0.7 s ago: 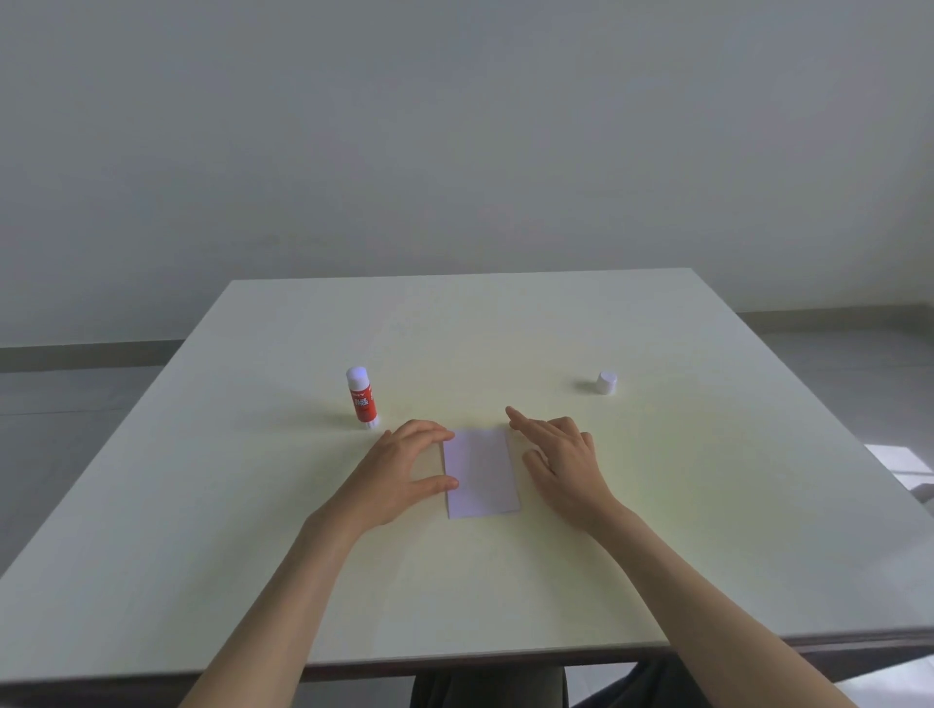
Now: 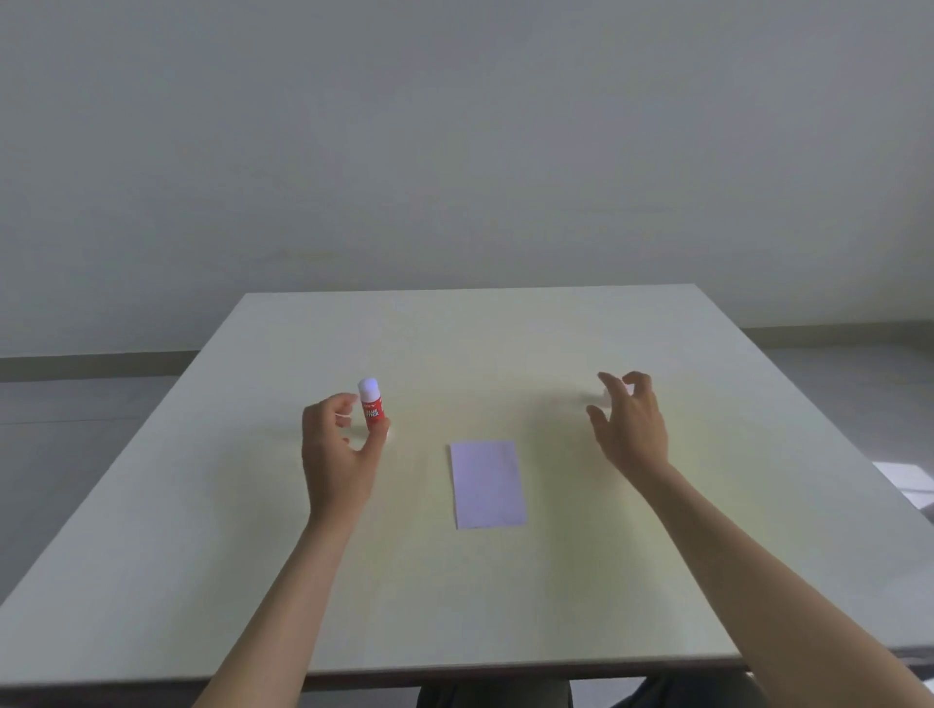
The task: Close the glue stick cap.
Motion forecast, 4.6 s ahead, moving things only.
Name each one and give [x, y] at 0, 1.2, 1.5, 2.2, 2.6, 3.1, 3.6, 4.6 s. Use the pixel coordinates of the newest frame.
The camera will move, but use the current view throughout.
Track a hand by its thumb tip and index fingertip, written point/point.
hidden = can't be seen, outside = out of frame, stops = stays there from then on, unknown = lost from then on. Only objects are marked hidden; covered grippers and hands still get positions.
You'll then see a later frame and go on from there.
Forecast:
red glue stick: [374, 409] [469, 372] [472, 381] [481, 389] [482, 393] [473, 394] [369, 382] [389, 407]
white glue stick cap: hidden [520, 362] [516, 370] [515, 384] [516, 386] [507, 381] [361, 358] [383, 386]
left hand: [382, 420]/[358, 401] [462, 388]/[464, 362] [467, 395]/[470, 366] [477, 401]/[480, 373] [480, 406]/[483, 379] [475, 411]/[474, 384] [380, 389]/[365, 385] [398, 418]/[383, 413]
right hand: [593, 408]/[604, 377] [525, 367]/[530, 353] [524, 383]/[523, 366] [520, 396]/[517, 368] [509, 388]/[525, 389] [492, 372]/[515, 385] [523, 400]/[518, 394] [527, 423]/[519, 417]

